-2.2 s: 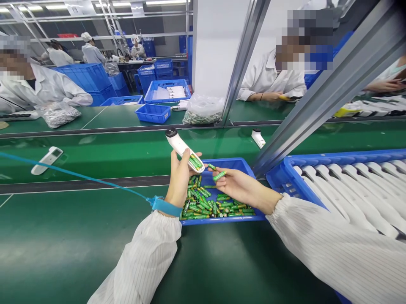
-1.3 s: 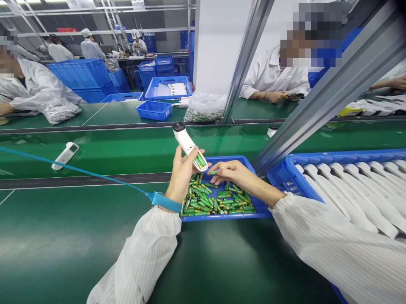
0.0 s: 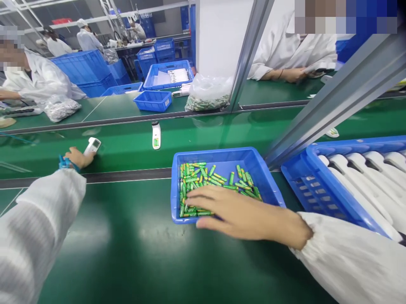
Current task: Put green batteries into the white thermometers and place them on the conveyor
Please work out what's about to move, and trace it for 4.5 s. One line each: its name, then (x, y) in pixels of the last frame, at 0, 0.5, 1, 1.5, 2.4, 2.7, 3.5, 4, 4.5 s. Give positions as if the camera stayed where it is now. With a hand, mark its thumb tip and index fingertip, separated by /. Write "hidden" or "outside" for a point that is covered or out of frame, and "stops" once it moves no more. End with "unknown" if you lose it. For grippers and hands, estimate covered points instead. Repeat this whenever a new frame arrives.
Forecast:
white thermometer: (91, 149) (73, 143) (224, 135) (184, 134) (194, 136) (195, 139) (197, 144) (205, 139) (205, 144)
green batteries: hidden hidden hidden (218, 160) (220, 154) (219, 157) (223, 151) (229, 159) (232, 162)
left hand: (99, 152)/(80, 151) (108, 136)/(108, 142) (219, 131)/(233, 138) (184, 136)/(191, 136) (219, 159)/(199, 135) (226, 168)/(198, 139) (229, 169)/(203, 146) (229, 170)/(212, 142) (227, 158)/(211, 139)
right hand: (198, 219)/(185, 204) (190, 219)/(184, 203) (193, 207)/(191, 218) (212, 157)/(217, 166) (220, 153)/(221, 155) (217, 159)/(221, 160) (220, 156)/(223, 161) (216, 163)/(226, 164) (215, 166)/(224, 164)

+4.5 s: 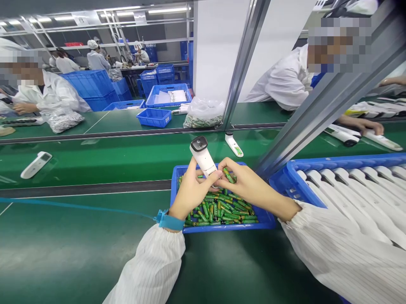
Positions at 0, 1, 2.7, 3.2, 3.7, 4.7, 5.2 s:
white thermometer: (204, 159) (196, 161) (145, 153) (141, 156) stops
white thermometer: (36, 165) (36, 165) (36, 165) (73, 163) (112, 162) (202, 160) (203, 161)
green batteries: hidden hidden hidden (217, 189) (216, 183) (213, 173) (214, 180)
left hand: (222, 171)/(208, 154) (210, 164)/(196, 151) (143, 158)/(139, 156) (100, 161)/(98, 159) unknown
right hand: (213, 178)/(220, 176) (214, 173)/(218, 176) (216, 190)/(216, 189) (212, 193)/(215, 195) (210, 185)/(212, 187) (215, 183)/(206, 180) (218, 188)/(207, 175)

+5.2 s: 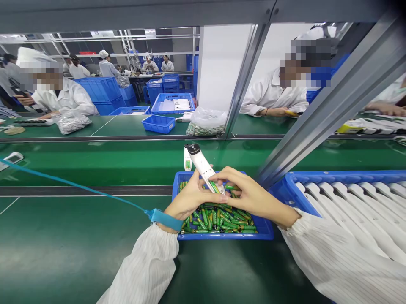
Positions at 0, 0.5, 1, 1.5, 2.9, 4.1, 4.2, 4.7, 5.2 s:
white thermometer: (205, 168) (202, 168) (212, 173) (202, 182) (178, 152) (163, 152) stops
white thermometer: (11, 160) (11, 160) (11, 160) (11, 160) (11, 160) (76, 162) (77, 163) (85, 161) (94, 152)
green batteries: (215, 187) (210, 183) (221, 194) (211, 198) (184, 172) (162, 157) stops
left hand: (226, 199)/(213, 166) (227, 192)/(211, 168) (224, 180)/(219, 166) (221, 185)/(209, 171) (189, 161)/(182, 153) (100, 165)/(86, 159) (90, 173)/(75, 168) (90, 167)/(82, 164) (101, 154)/(100, 161)
right hand: (219, 196)/(208, 182) (227, 179)/(220, 183) (222, 186)/(215, 178) (220, 185)/(216, 171) (214, 219)/(210, 218) (207, 226)/(211, 226) (207, 224)/(210, 226) (207, 206)/(205, 195) (201, 198)/(204, 202)

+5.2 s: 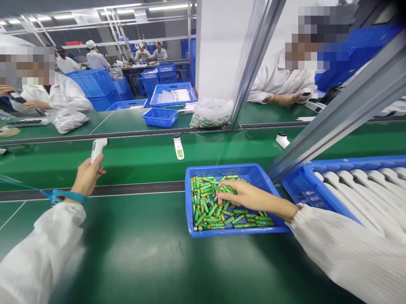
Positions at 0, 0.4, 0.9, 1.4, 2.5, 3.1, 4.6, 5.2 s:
white thermometer: (97, 152) hidden (239, 170) (212, 164) (214, 172) (213, 170) (196, 170) (192, 170)
green batteries: (226, 190) (229, 192) (231, 179) (235, 180) (227, 192) (235, 185) (222, 196) (225, 187)
left hand: (105, 153)/(104, 161) (185, 164)/(199, 167) (214, 172)/(202, 155) (225, 186)/(208, 161) (236, 212)/(223, 174) (234, 201)/(220, 168) (222, 194)/(207, 162) (218, 185)/(199, 159)
right hand: (216, 193)/(218, 197) (218, 196)/(220, 200) (223, 177)/(225, 185) (224, 180)/(222, 184) (240, 200)/(219, 203) (232, 181)/(221, 179) (227, 201)/(212, 194) (224, 190)/(217, 184)

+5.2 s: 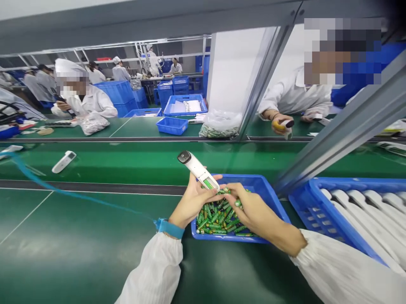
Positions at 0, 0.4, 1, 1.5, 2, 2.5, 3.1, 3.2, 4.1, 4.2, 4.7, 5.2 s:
white thermometer: (199, 171) (209, 175) (213, 173) (215, 177) (210, 175) (205, 173) (169, 159) (168, 159) (180, 159) stops
white thermometer: (64, 161) (64, 161) (64, 161) (64, 161) (64, 161) (64, 161) (64, 161) (64, 161) (130, 160) (136, 161) (247, 161) (236, 167)
green batteries: (228, 194) (234, 197) (234, 201) (232, 201) (234, 195) (233, 193) hidden hidden hidden hidden hidden hidden
left hand: (221, 190)/(205, 166) (228, 199)/(213, 164) (227, 188)/(221, 170) (228, 189)/(223, 173) (224, 187)/(215, 168) (217, 180)/(207, 167) (166, 156)/(164, 165) (165, 156)/(162, 165) (129, 160)/(129, 162) (129, 163)/(134, 164) (214, 163)/(232, 171) (236, 189)/(226, 171)
right hand: (227, 196)/(220, 190) (228, 196)/(221, 188) (225, 199)/(222, 193) (224, 197)/(221, 194) (226, 191)/(229, 197) (228, 192)/(228, 197) (221, 221)/(217, 215) (222, 220)/(219, 214) (225, 188)/(224, 197) (225, 186)/(223, 194) (231, 178)/(231, 188) (232, 188)/(235, 192)

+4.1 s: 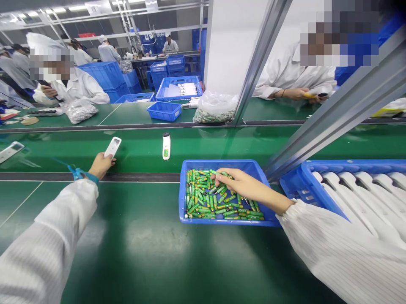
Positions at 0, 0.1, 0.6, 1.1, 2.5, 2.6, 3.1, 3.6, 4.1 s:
white thermometer: (112, 149) (117, 150) (207, 145) (211, 155) (221, 163) (222, 164) (212, 158) (215, 159) (206, 158)
green batteries: (221, 175) (218, 173) (224, 168) (224, 174) (228, 185) (228, 187) (242, 165) (230, 174) (221, 175)
left hand: (117, 150)/(118, 151) (117, 153)/(122, 154) (200, 149)/(219, 157) (223, 175)/(216, 157) (234, 194)/(224, 163) (233, 191)/(224, 163) (230, 180)/(215, 158) (222, 167)/(219, 160) (215, 163)/(213, 159)
right hand: (214, 175)/(214, 183) (214, 172)/(213, 181) (220, 164)/(221, 174) (220, 174)/(223, 178) (224, 185)/(225, 192) (225, 184)/(225, 189) (228, 158)/(237, 173) (218, 175)/(223, 176) (221, 177)/(227, 179)

